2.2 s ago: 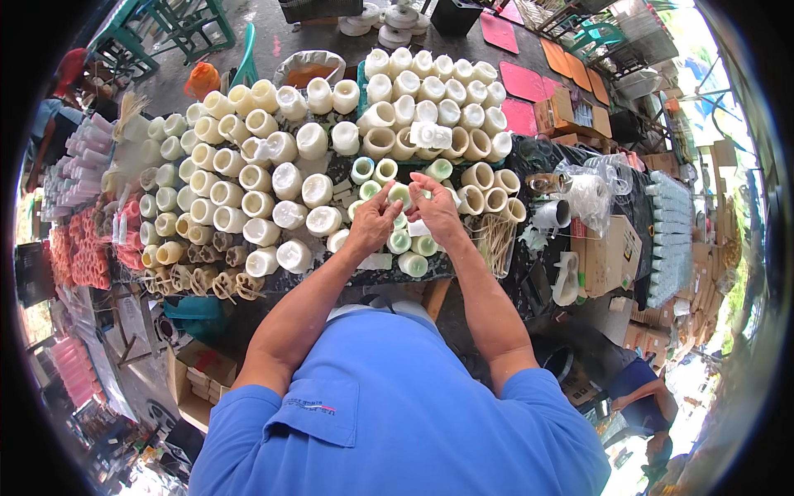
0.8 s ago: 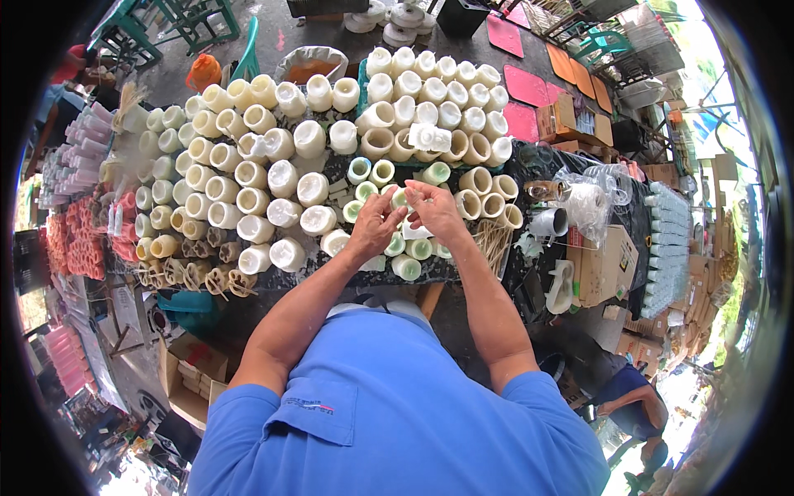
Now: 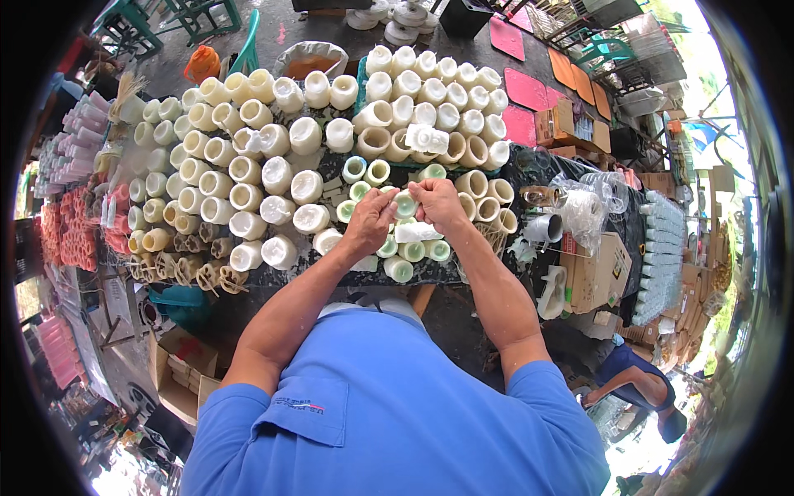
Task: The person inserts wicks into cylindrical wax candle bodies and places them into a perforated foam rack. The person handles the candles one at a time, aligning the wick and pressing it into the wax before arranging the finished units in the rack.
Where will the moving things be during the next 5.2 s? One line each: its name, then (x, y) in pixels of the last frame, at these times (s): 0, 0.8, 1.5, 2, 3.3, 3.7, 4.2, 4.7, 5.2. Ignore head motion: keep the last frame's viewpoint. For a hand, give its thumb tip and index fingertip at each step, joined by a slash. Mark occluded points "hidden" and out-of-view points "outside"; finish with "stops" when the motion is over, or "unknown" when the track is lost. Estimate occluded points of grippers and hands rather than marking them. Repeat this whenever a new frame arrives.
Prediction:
cream flexible candle mold: (403, 205) (401, 210) (393, 204) (390, 205) (382, 201) (364, 232) (337, 263) (344, 249) (341, 252)
white sculpted candle with green base: (404, 205) (401, 203) (398, 201) (390, 207) (382, 218) (353, 259) (324, 293) (344, 284) (332, 285)
left hand: (395, 204)/(397, 192) (397, 207)/(399, 198) (372, 206)/(377, 215) (400, 214)/(382, 183) (354, 185)/(372, 186) (343, 204)/(360, 209) (322, 225)/(341, 248) (332, 262)/(336, 234) (320, 238)/(333, 239)
right hand: (405, 183)/(407, 197) (396, 195)/(401, 204) (410, 178)/(415, 193) (408, 181)/(412, 201) (413, 198)/(401, 196) (388, 223)/(385, 223) (358, 250)/(357, 253) (360, 262)/(360, 239) (360, 256)/(356, 246)

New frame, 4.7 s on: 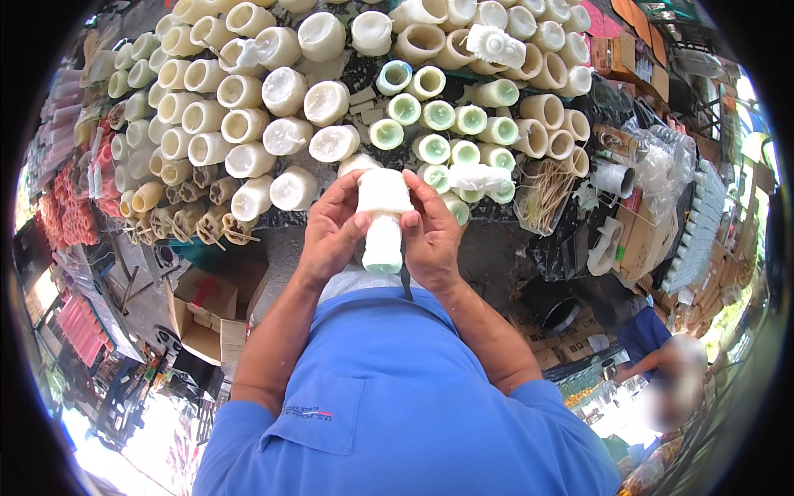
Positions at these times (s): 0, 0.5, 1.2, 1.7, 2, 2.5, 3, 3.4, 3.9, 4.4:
cream flexible candle mold: (383, 193) (379, 196) (376, 204) (369, 193) (362, 202) (331, 215) (320, 224) (343, 235) (333, 249) (342, 240)
white sculpted candle with green base: (383, 243) (367, 243) (365, 257) (370, 247) (372, 257) (363, 253) (372, 245) (386, 242) (367, 248) (379, 232)
left hand: (368, 217)/(371, 169) (349, 179)/(366, 178) (340, 167)/(362, 182) (330, 161)/(350, 177) (327, 172)/(349, 184) (322, 184)/(328, 190) (282, 200)/(325, 197) (345, 243)/(338, 210) (333, 262)/(332, 230) (339, 247)/(333, 237)
right hand: (406, 215)/(405, 174) (407, 203)/(400, 186) (407, 194)/(396, 190) (403, 200)/(375, 174) (397, 186)/(366, 176) (358, 277)/(334, 243) (369, 269)/(351, 241) (362, 260)/(357, 229) (345, 272)/(349, 246) (355, 245)/(363, 234)

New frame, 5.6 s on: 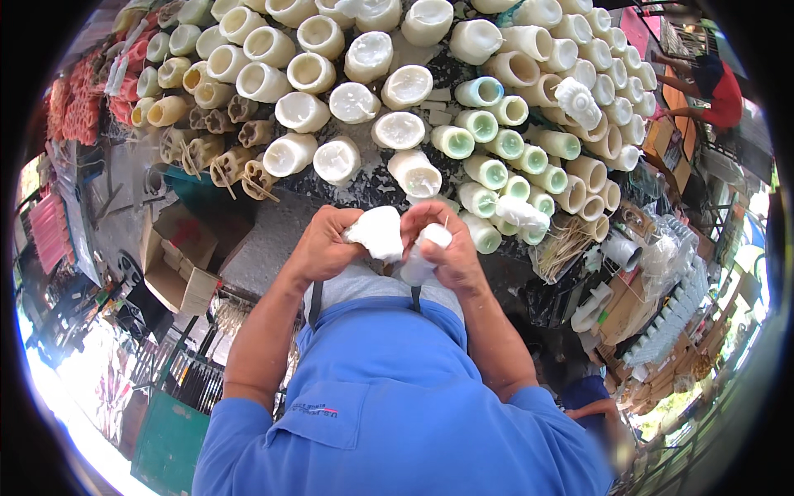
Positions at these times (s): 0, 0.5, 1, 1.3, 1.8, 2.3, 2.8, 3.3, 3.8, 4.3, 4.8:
cream flexible candle mold: (376, 232) (381, 199) (379, 220) (388, 220) (388, 227) (378, 226) (375, 212) (366, 213) (366, 236) (360, 235) (376, 221)
white sculpted candle with green base: (426, 252) (428, 212) (421, 222) (427, 229) (423, 231) (416, 248) (418, 260) (420, 252) (535, 170) (555, 126) (535, 127)
left hand: (375, 243)/(388, 232) (378, 208)/(380, 210) (383, 238)/(374, 228) (384, 233)/(368, 237) (378, 242)/(369, 209) (363, 230)/(350, 237) (364, 241)/(353, 240) (367, 217)/(363, 191) (357, 239)/(376, 206) (378, 240)/(374, 219) (384, 235)/(382, 201)
right hand: (408, 243)/(403, 214) (394, 213)/(398, 199) (398, 217)/(401, 214) (405, 222)/(408, 215) (402, 222)/(406, 216) (391, 245)/(397, 240) (390, 238)/(397, 204) (399, 220)/(399, 201) (538, 175)/(559, 156) (552, 123)/(573, 109) (530, 134)/(544, 118)

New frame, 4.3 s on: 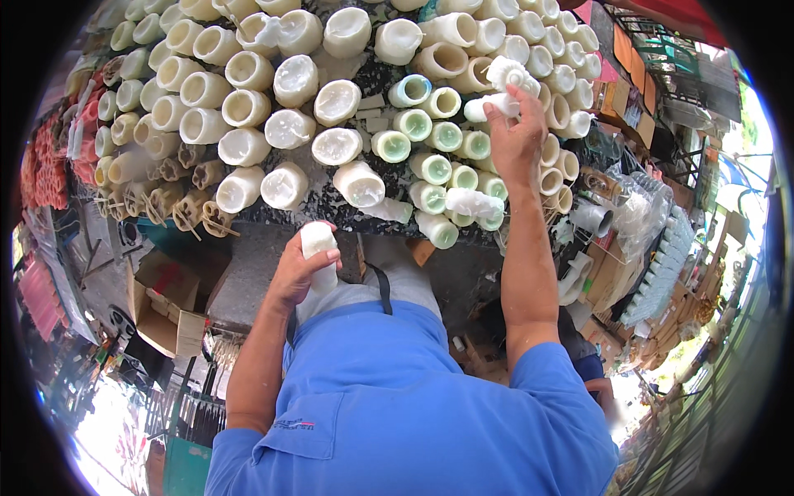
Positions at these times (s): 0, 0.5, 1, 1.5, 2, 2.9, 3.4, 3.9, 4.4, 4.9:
cream flexible candle mold: (320, 253) (332, 237) (482, 98) (394, 138) (608, 174) (613, 176) (584, 174) (408, 109) (431, 94) hidden
white sculpted candle with green base: (493, 108) (473, 114) (472, 114) (471, 113) (471, 113) (471, 113) (471, 113) (471, 113) (483, 110) (613, 240)
left hand: (337, 255)/(331, 235) (340, 249)/(334, 217) (278, 172)/(323, 160) (318, 90)/(381, 88) (359, 61)/(401, 68) (383, 68)/(425, 83) (487, 67)/(497, 80) (416, 115)/(397, 70) (442, 117)/(438, 66) (452, 117)/(476, 97)
right hand: (488, 106)/(508, 87) (468, 122)/(479, 103) (469, 138)/(483, 114) (453, 152)/(459, 142) (545, 152)/(525, 149) (595, 189)/(584, 177) (595, 170)/(584, 166) (486, 132)/(506, 118) (486, 117)/(497, 111) (614, 266)/(615, 239)

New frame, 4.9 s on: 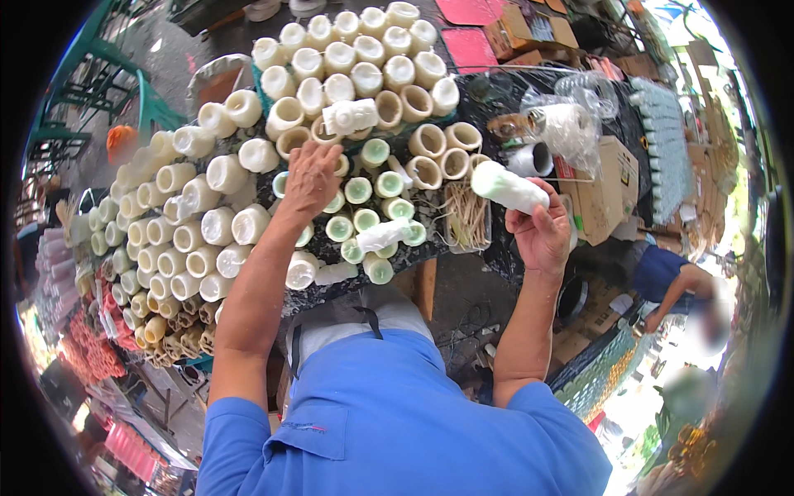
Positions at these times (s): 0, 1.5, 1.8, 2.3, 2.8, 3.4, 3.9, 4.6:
white sculpted candle with green base: (509, 187) (375, 290) (357, 290) (337, 287) (391, 234) (435, 214) (478, 225) (473, 220)
white sculpted candle with green base: (383, 234) (319, 294) (320, 298) (313, 290) (360, 230) (411, 207) (471, 198) (470, 201)
left hand: (335, 176)/(340, 149) (324, 300)/(327, 273) (331, 300)/(330, 284) (337, 301)/(328, 270) (376, 247)/(362, 224) (422, 226)/(413, 202) (456, 211)/(461, 187) (394, 253)/(394, 230)
right hand: (535, 208)/(527, 178) (373, 324)/(362, 287) (352, 318)/(347, 287) (337, 312)/(340, 284) (381, 253)/(389, 235) (426, 234)/(423, 214) (464, 228)/(467, 224) (442, 230)/(447, 221)

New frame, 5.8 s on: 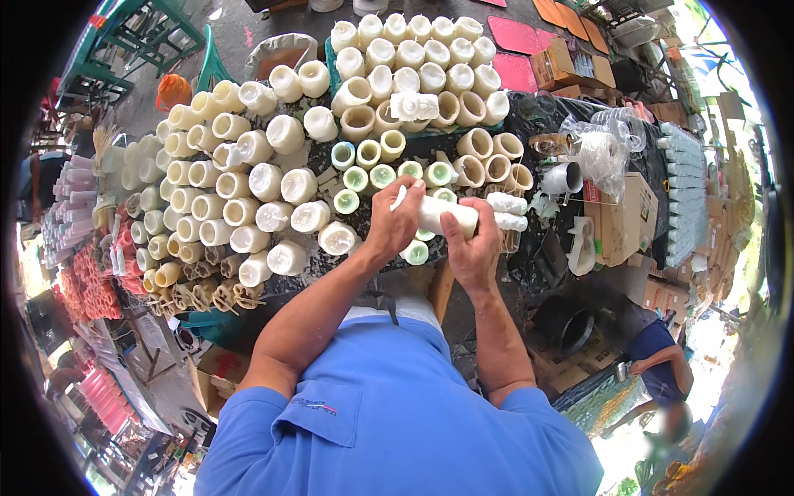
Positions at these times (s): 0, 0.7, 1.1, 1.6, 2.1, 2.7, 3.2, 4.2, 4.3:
cream candle mold filled with green-topped wax: (444, 217) (420, 229) (396, 241) (391, 244) (319, 221) (323, 210) (338, 207) (358, 196) (358, 196)
left hand: (421, 182)/(425, 197) (381, 250)/(360, 208) (375, 231)/(377, 212) (358, 244)/(343, 215) (319, 236)/(306, 213) (306, 218)/(302, 192) (320, 218)/(321, 191) (343, 203)/(362, 194) (349, 209)/(367, 198)
right hand: (440, 217)/(461, 200) (451, 220)/(434, 225) (422, 228)/(404, 238) (399, 245)/(398, 235) (322, 218)/(317, 213) (327, 194)/(316, 199) (350, 193)/(338, 193) (363, 225)/(358, 205) (360, 232)/(363, 199)

